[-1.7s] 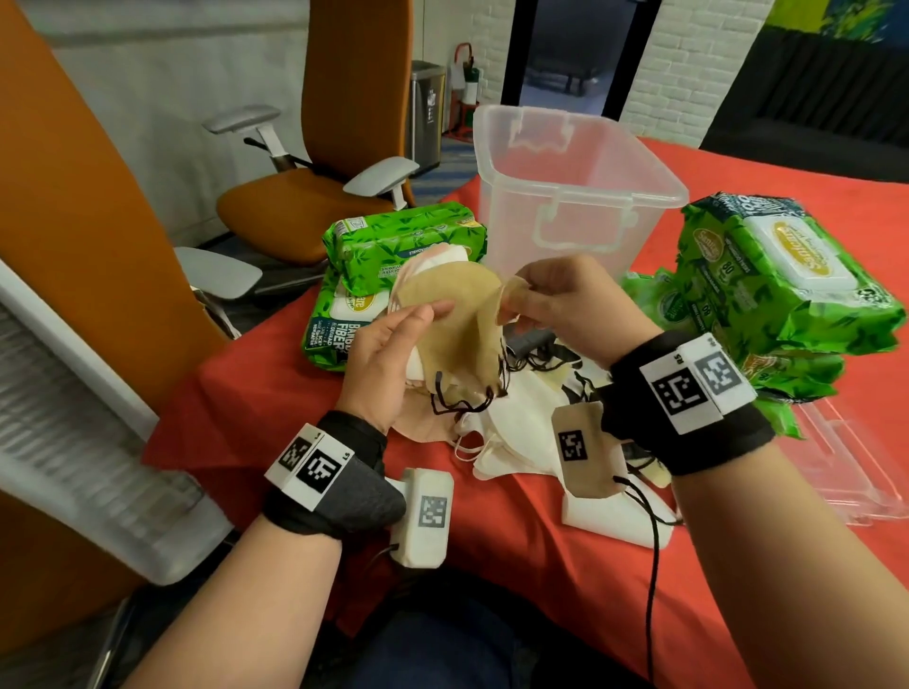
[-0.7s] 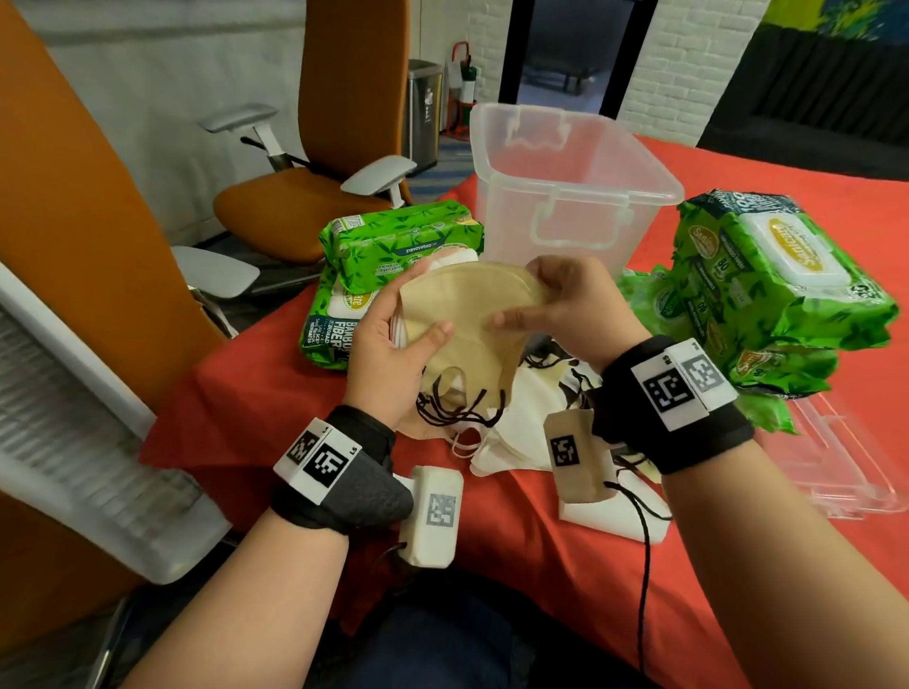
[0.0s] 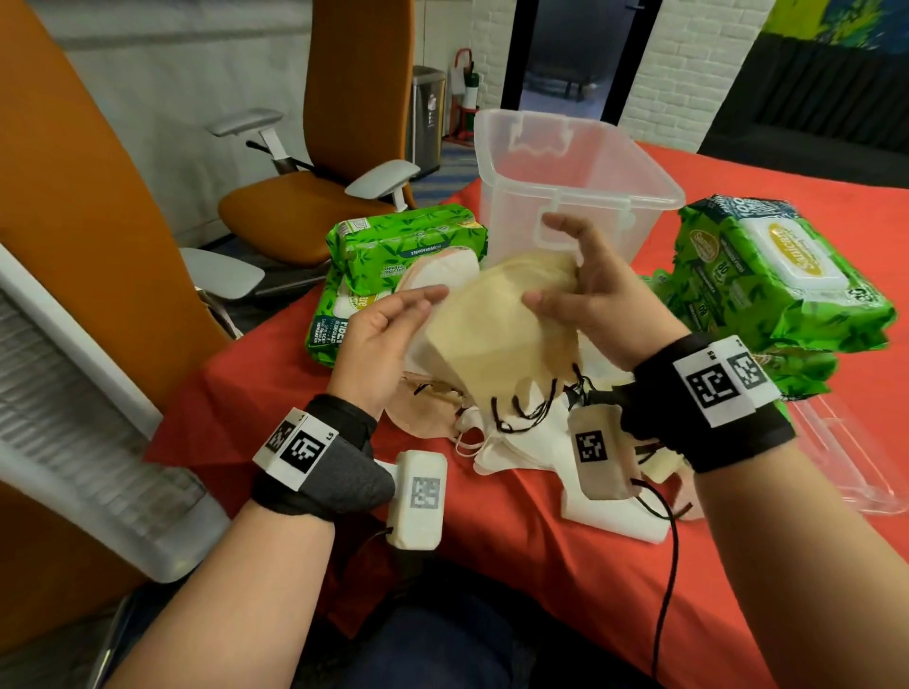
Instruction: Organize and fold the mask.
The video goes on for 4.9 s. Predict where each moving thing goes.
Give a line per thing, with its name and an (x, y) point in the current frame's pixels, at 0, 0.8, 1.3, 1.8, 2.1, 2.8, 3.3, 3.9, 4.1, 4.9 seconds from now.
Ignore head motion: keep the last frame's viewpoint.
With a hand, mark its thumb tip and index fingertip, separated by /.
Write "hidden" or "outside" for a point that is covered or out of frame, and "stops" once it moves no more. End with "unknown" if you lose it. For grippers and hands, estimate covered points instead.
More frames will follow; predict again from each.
stack of beige and pink masks: (500, 324) (475, 350) (479, 352) (476, 359) (480, 346) (483, 303) (424, 317) (332, 336) (326, 341) (302, 335)
pink mask: (423, 408) (423, 408) (423, 408) (423, 408) (423, 408) (423, 408) (423, 408) (423, 408) (423, 408) (393, 312)
thin white mask: hidden hidden hidden hidden hidden hidden hidden (442, 313) (454, 286) (455, 283)
left hand: (429, 302)/(450, 289) (465, 312)/(483, 321) (467, 325)/(480, 320) (465, 325)/(473, 321) (460, 341)/(469, 300) (414, 277)/(390, 253) (407, 327)/(421, 302) (325, 334)/(320, 322) (311, 334)/(311, 324) (295, 323)/(295, 313)
right hand: (523, 298)/(539, 223) (485, 312)/(503, 284) (488, 304)/(503, 289) (487, 321)/(508, 309) (496, 308)/(534, 256) (477, 315)/(498, 272) (461, 351)/(465, 283) (438, 320)/(410, 291) (420, 377)/(377, 313) (430, 297)/(454, 290)

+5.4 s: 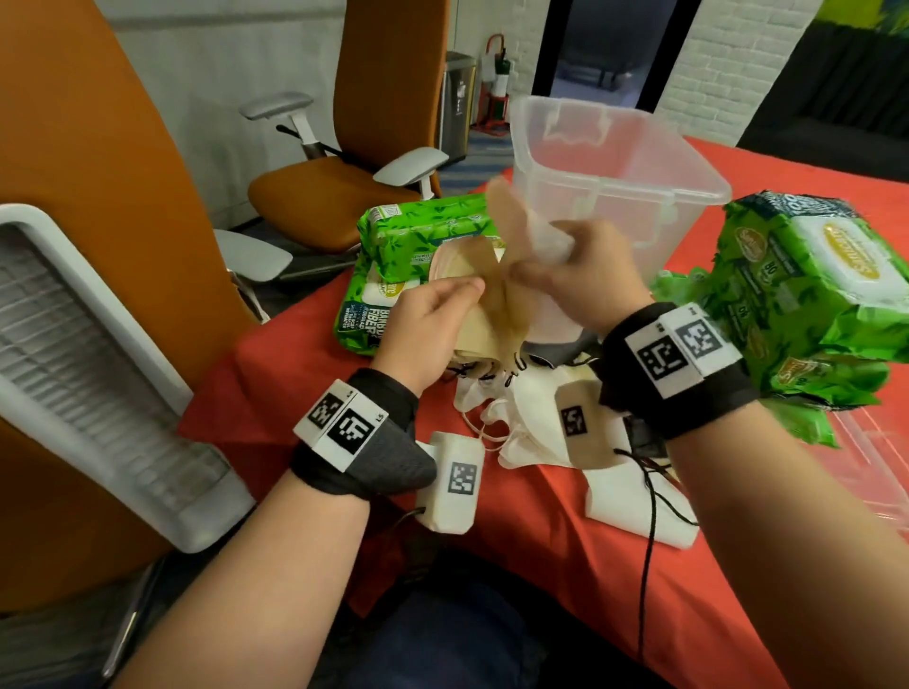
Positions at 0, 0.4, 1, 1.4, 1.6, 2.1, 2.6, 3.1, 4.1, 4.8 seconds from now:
stack of beige and pink masks: (477, 301) (496, 340) (482, 338) (481, 345) (475, 341) (482, 363) (485, 357) (491, 350) (495, 313) (497, 318)
pink mask: (508, 227) (493, 261) (481, 264) (492, 277) (481, 270) (493, 265) hidden hidden hidden hidden
thin white mask: (544, 270) (533, 304) (584, 295) (578, 302) (540, 298) (526, 312) (509, 290) (505, 285) (506, 325) (500, 320)
left hand: (481, 283)/(487, 278) (529, 295)/(518, 290) (470, 305)/(440, 235) (477, 308)/(492, 276) (466, 302)/(479, 278) (507, 292)/(506, 313) (501, 325)/(501, 304) (501, 318)/(489, 283) (502, 313)/(500, 298) (482, 310)/(487, 252)
right hand: (499, 265)/(512, 253) (502, 270)/(506, 290) (554, 254)/(574, 207) (572, 257)/(547, 260) (594, 282)/(541, 264) (528, 264)/(529, 254) (523, 260)/(547, 229) (518, 264)/(530, 251) (494, 301)/(533, 245) (532, 280)/(550, 259)

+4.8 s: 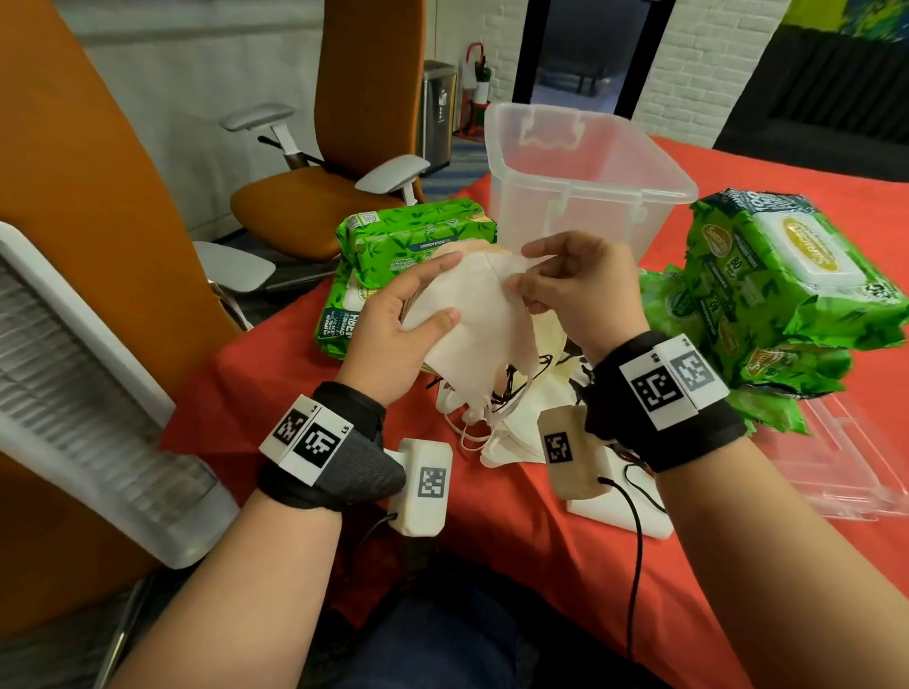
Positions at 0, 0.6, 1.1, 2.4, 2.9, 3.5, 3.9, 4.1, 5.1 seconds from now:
stack of beige and pink masks: (473, 320) (475, 327) (479, 299) (413, 300) (444, 312) (451, 312) (474, 319) (475, 317) (464, 285)
thin white mask: (476, 321) (478, 324) (479, 296) (419, 300) (451, 321) hidden hidden hidden hidden
beige mask with black loops: hidden hidden hidden (518, 348) (501, 273) (463, 321) (478, 325) (479, 320) (467, 285)
left hand: (458, 311)/(459, 255) (458, 327)/(475, 260) (417, 278)/(388, 260) (406, 332)/(420, 278) (433, 280)/(455, 289) (439, 312)/(456, 301) (470, 317)/(475, 313) (468, 332)/(474, 305) (451, 264)/(357, 196)
right hand: (506, 281)/(522, 260) (509, 253)/(500, 243) (479, 270)/(529, 224) (552, 334)/(537, 327) (518, 229)/(530, 231) (491, 272)/(475, 263) (474, 274)/(498, 279) (478, 265)/(498, 271) (498, 346)/(543, 236)

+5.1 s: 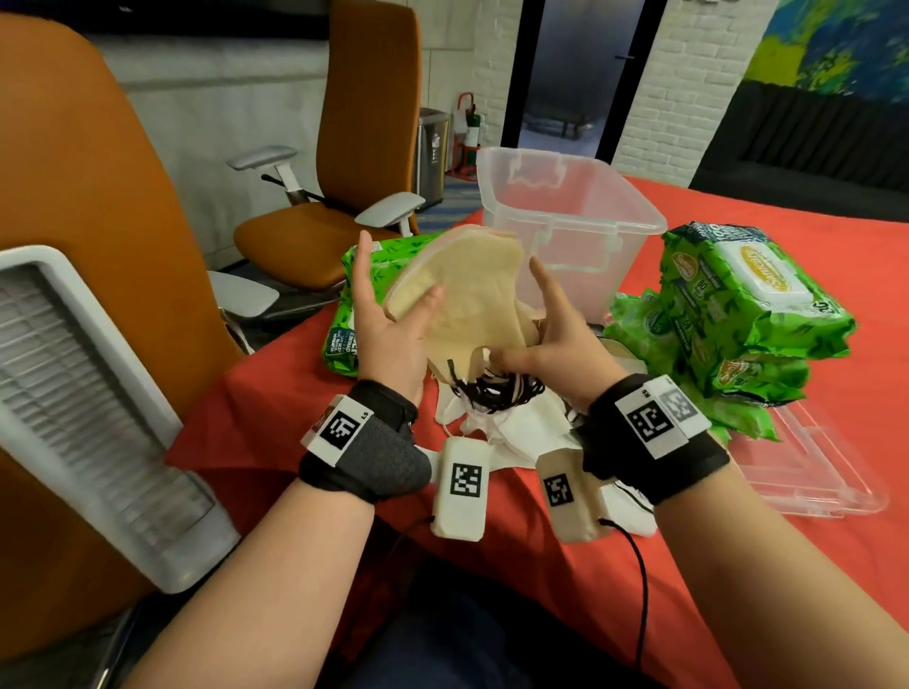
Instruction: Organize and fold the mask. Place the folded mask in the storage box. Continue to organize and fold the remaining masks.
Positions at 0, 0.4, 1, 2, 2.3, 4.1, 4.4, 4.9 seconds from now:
stack of beige and pink masks: (462, 301) (445, 300) (478, 296) hidden hidden (531, 235) stops
beige mask with black loops: (464, 301) (448, 300) (481, 296) hidden hidden (531, 235) stops
left hand: (451, 282)/(370, 225) (427, 278)/(398, 234) (462, 265)/(424, 223) unknown
right hand: (492, 356)/(530, 261) (500, 301)/(525, 238) (496, 330)/(490, 274) unknown

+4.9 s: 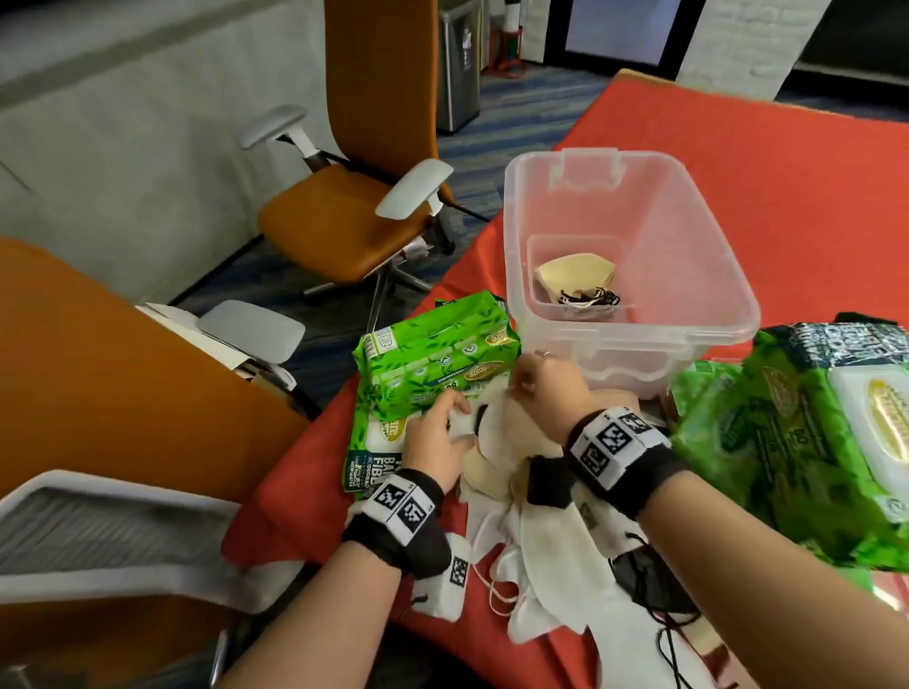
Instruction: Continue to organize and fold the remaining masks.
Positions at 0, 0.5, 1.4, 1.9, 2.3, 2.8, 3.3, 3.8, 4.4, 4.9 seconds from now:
bunch of white, beige and black masks: (508, 426) (556, 399) (513, 538) (549, 545) (564, 559) (543, 564) (541, 571) (542, 562) (540, 528) (535, 524)
white mask with white loops: (462, 423) (431, 421) (465, 514) (487, 501) (475, 509) (487, 516) (481, 505) (498, 513) (466, 512) (457, 510)
left hand: (474, 441)/(466, 416) (447, 439)/(470, 427) (489, 522)/(508, 528) (523, 536)/(524, 525) (501, 526)/(518, 526) (518, 560)/(518, 539) (496, 525)/(515, 514) (487, 508)/(536, 526) (490, 500)/(487, 485) (486, 506)/(478, 466)
right hand: (513, 388)/(511, 383) (596, 384)/(599, 373) (530, 615)/(518, 595) (535, 528)/(569, 558) (559, 551)/(546, 519) (588, 557)/(561, 514) (540, 572)/(538, 546) (522, 542)/(507, 503) (542, 528)/(549, 512) (516, 541)/(515, 502)

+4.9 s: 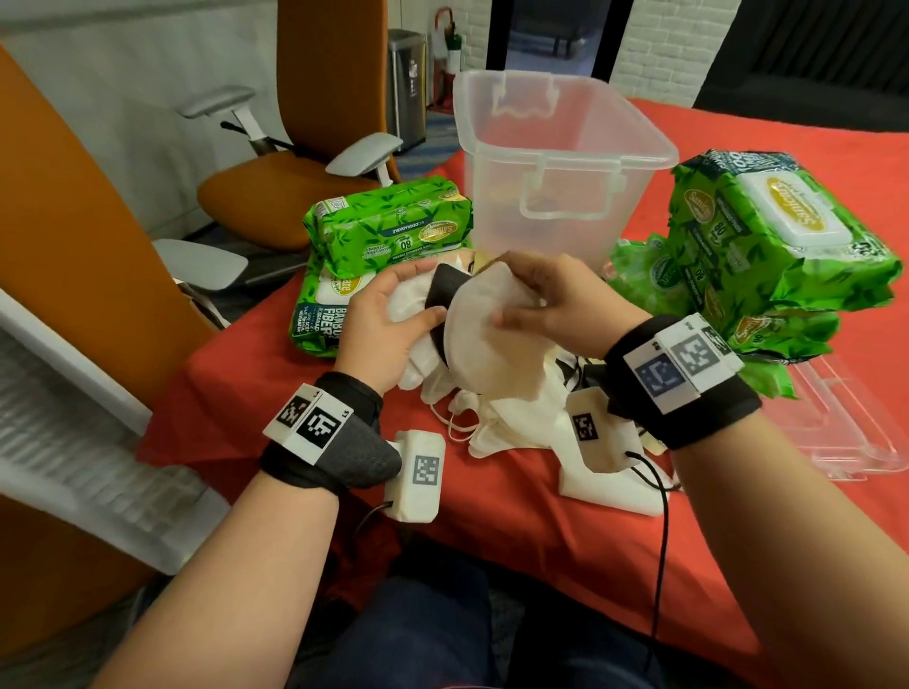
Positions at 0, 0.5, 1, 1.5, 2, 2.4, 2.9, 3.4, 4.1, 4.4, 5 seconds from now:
bunch of white, beige and black masks: (493, 331) (470, 334) (470, 334) (476, 341) (486, 349) (481, 353) (494, 337) (479, 345) (486, 361) (521, 342) (486, 329)
white mask with white loops: (415, 315) (420, 313) (419, 313) (411, 310) (425, 312) (426, 312) (416, 302) (420, 286) (429, 303) (423, 289) (444, 261)
left hand: (444, 311)/(435, 262) (452, 306)/(455, 283) (455, 301)/(456, 283) (443, 300)/(438, 274) (457, 311)/(461, 280) (452, 312)/(457, 281) (429, 295)/(425, 262) (455, 303)/(430, 252) (452, 320)/(455, 305) (401, 261)/(414, 266) (437, 292)/(423, 250)
right hand: (476, 318)/(473, 288) (459, 319)/(501, 309) (455, 313)/(462, 268) (471, 286)/(479, 280) (475, 307)/(471, 258) (463, 312)/(475, 293) (480, 288)/(477, 280) (470, 297)/(467, 292) (475, 315)/(471, 311) (522, 293)/(522, 289) (496, 272)/(498, 267)

